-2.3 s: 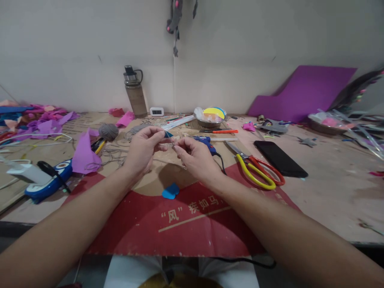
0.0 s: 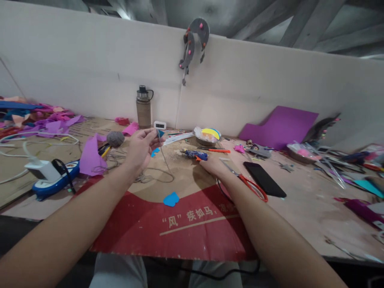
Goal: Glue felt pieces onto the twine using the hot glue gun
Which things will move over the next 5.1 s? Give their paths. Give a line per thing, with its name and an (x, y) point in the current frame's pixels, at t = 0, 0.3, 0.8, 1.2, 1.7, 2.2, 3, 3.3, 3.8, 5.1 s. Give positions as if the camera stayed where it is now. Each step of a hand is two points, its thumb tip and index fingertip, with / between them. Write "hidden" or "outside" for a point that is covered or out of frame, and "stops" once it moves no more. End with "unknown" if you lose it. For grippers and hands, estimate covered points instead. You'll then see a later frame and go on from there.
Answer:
blue hot glue gun: (199, 155) (202, 139) (194, 136) (191, 138) (190, 138) (191, 138) (191, 138) (191, 138) (191, 139) (196, 138)
left hand: (157, 132)/(156, 132) (159, 136)/(158, 138) (160, 137)/(160, 139) (159, 137)/(159, 139) (162, 136)/(160, 139) stops
right hand: (201, 163)/(201, 164) (199, 152)/(202, 146) (191, 151)/(194, 141) (188, 153)/(192, 141) (188, 154)/(191, 140) (188, 154)/(191, 139) (189, 154)/(191, 140) (188, 154)/(189, 140) (188, 154)/(189, 140) (192, 152)/(194, 141)

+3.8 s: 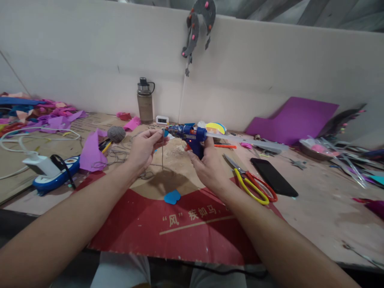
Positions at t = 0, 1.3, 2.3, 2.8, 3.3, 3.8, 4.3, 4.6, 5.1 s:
small blue felt piece on twine: (165, 134) (164, 132) (181, 145) (181, 145) (182, 147) (184, 149) (186, 150) (184, 152) (182, 153)
left hand: (163, 131)/(162, 133) (162, 131)/(160, 133) (179, 145)/(177, 145) (181, 142)/(178, 142) (183, 145)/(179, 146) (184, 146)/(180, 147) (186, 148)/(185, 148) (187, 149)/(184, 152) (185, 149)/(183, 151)
right hand: (190, 150)/(191, 135) (194, 148)/(197, 135) (184, 147)/(193, 141) (186, 149)/(186, 150) (189, 146)/(191, 151) (190, 147)/(188, 144) (190, 149)/(190, 151) (188, 151)/(189, 153) (186, 150)/(186, 153)

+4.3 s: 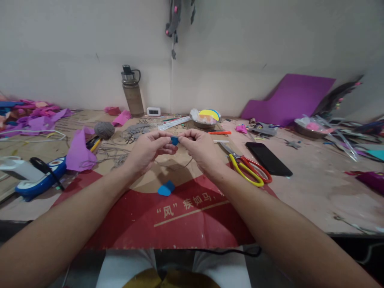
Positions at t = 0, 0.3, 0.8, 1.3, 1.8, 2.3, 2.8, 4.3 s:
blue hot glue gun: hidden hidden hidden hidden hidden (193, 142) (192, 140) (179, 126)
small blue felt piece on twine: (175, 141) (173, 143) (171, 144) (174, 143) (166, 134) (161, 129) (156, 127) (150, 123)
left hand: (174, 138)/(174, 138) (175, 139)/(173, 142) (173, 139)/(172, 142) (175, 139)/(174, 142) (165, 130)/(164, 133) (158, 127)/(157, 128) (152, 124)/(152, 126) (149, 122)/(147, 124)
right hand: (180, 139)/(180, 141) (178, 142)/(179, 143) (175, 141)/(175, 144) (178, 138)/(179, 142) (173, 143)/(173, 147) (171, 153)/(169, 158) (194, 147)/(195, 149) (176, 142)/(176, 135)

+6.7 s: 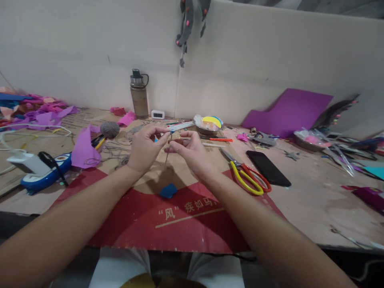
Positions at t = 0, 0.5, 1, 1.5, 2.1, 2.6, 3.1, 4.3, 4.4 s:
small blue felt piece on twine: (169, 134) (175, 137) (177, 139) (178, 140) (180, 143) (179, 146) (179, 149) stops
left hand: (169, 133)/(169, 133) (175, 134)/(172, 135) (177, 135)/(174, 135) (177, 137)/(175, 137) (178, 138)/(180, 139) (180, 140)/(178, 147) (180, 146)/(178, 150) stops
right hand: (174, 141)/(183, 135) (183, 137)/(182, 141) (184, 136)/(182, 142) (183, 136)/(181, 140) (185, 139)/(186, 142) (183, 142)/(185, 147) (182, 146)/(183, 149) stops

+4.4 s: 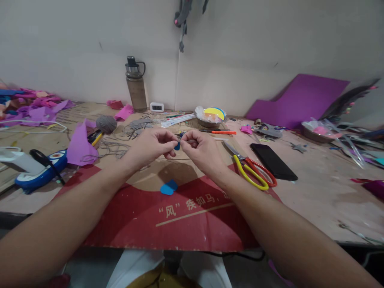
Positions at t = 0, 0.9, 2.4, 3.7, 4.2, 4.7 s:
blue hot glue gun: hidden (197, 137) (193, 138) (189, 119) stops
small blue felt piece on twine: (177, 146) (168, 138) (162, 121) (157, 119) stops
left hand: (179, 144)/(179, 145) (172, 135)/(169, 137) (160, 122)/(158, 121) (156, 119)/(152, 120) stops
right hand: (182, 143)/(183, 144) (177, 142)/(176, 147) (196, 146)/(197, 145) (186, 137)/(188, 116) (186, 138)/(185, 121) (186, 138)/(185, 121)

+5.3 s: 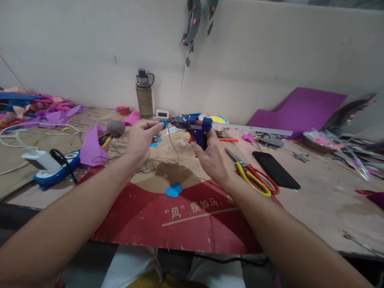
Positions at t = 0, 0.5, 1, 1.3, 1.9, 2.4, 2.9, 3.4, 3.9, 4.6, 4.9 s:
blue hot glue gun: (196, 126) (197, 125) (197, 140) (190, 145) hidden hidden hidden hidden hidden hidden hidden
small blue felt piece on twine: (165, 123) (164, 123) (169, 127) (177, 134) (182, 140) (182, 140) (182, 141) (183, 141) stops
left hand: (165, 124)/(162, 125) (164, 124)/(161, 124) (169, 128)/(166, 129) (177, 135)/(175, 135) (185, 137)/(182, 136) (184, 137)/(181, 138) (184, 137)/(180, 138) (185, 139)/(182, 140) stops
right hand: (193, 142)/(194, 123) (194, 142)/(196, 123) (196, 146)/(200, 146) (192, 137)/(195, 135) (189, 141)/(188, 141) (188, 141)/(188, 143) (189, 140)/(191, 145) (190, 139)/(192, 145) (191, 139)/(195, 144) (190, 138)/(190, 142) (190, 140)/(191, 143)

